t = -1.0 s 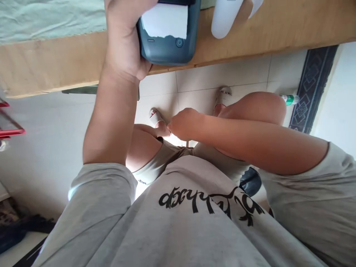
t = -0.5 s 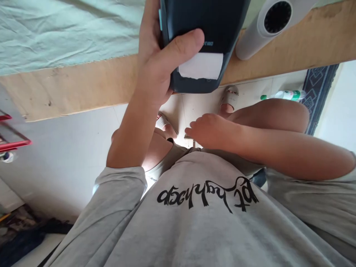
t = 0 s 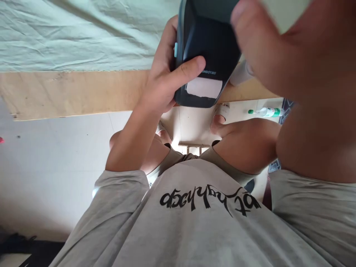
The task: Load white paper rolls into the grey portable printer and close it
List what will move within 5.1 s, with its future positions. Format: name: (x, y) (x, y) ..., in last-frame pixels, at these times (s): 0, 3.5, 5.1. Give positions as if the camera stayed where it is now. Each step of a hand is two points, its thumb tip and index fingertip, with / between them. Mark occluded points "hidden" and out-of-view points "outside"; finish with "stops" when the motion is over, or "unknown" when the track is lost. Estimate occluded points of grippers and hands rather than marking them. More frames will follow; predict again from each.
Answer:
grey portable printer: (206, 50) (209, 60) (202, 67)
white paper roll with black core: (240, 73) (240, 73) (219, 42)
white paper roll with small core: (204, 88) (291, 34) (291, 34)
left hand: (195, 60)/(203, 21) (192, 52)/(204, 38) (190, 53)/(199, 42)

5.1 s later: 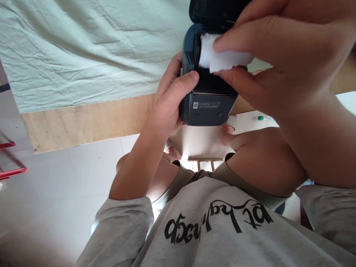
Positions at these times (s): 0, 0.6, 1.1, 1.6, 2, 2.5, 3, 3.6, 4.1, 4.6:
grey portable printer: (208, 80) (212, 77) (219, 70) (216, 71) (214, 70) (212, 73) (219, 71) (223, 82) (224, 83) (214, 78)
white paper roll with black core: (224, 53) (217, 79) (221, 99) (215, 101) (214, 96) (208, 98) (220, 73) (223, 79) (222, 81) (307, 45)
left hand: (194, 69)/(203, 56) (210, 92)/(203, 34) (215, 97)/(200, 31) (202, 73)/(205, 40) (181, 56)/(217, 47) (181, 58)/(218, 62) (199, 62)/(213, 64) (206, 68)/(227, 60) (206, 69)/(230, 68) (197, 64)/(212, 65)

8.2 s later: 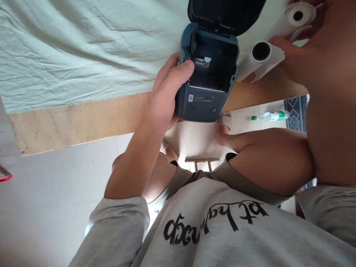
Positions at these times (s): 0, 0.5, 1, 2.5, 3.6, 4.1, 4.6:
grey portable printer: (207, 73) (207, 72) (204, 77) (207, 69) (208, 68) (207, 65) (209, 72)
white paper roll with small core: (294, 21) (257, 37) (219, 54) (210, 96) (205, 95) (207, 74) (210, 73)
left hand: (192, 61)/(204, 63) (190, 61)/(202, 62) (191, 63)/(196, 63) unknown

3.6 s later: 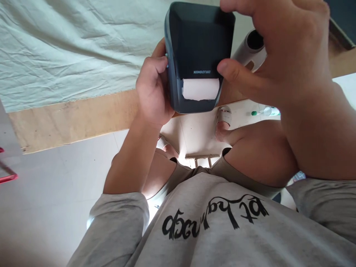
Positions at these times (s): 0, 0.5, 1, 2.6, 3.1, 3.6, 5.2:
white paper roll with black core: (250, 47) (250, 47) (250, 47) (250, 47) (250, 44) (244, 47) (197, 58)
white paper roll with small core: (201, 89) (201, 66) (204, 65) (289, 1) stops
left hand: (169, 60)/(184, 46) (170, 46)/(191, 41) (178, 52)/(192, 39) (176, 50)/(186, 40) (178, 50)/(192, 37) (177, 49)/(190, 42) (178, 52)/(188, 38)
right hand: (226, 78)/(225, 12) (253, 46)/outside outside unknown

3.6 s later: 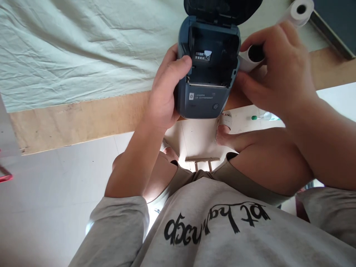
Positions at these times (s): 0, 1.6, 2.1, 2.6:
grey portable printer: (207, 68) (206, 71) (211, 73) (216, 69)
white paper roll with black core: (252, 56) (211, 67) (219, 75) (219, 95)
left hand: (189, 57)/(201, 50) (189, 60)/(199, 46) (206, 86)/(197, 26) (211, 75)/(195, 29)
right hand: (243, 82)/(248, 45) (229, 82)/(224, 64) (268, 41)/outside (231, 76)/(228, 27)

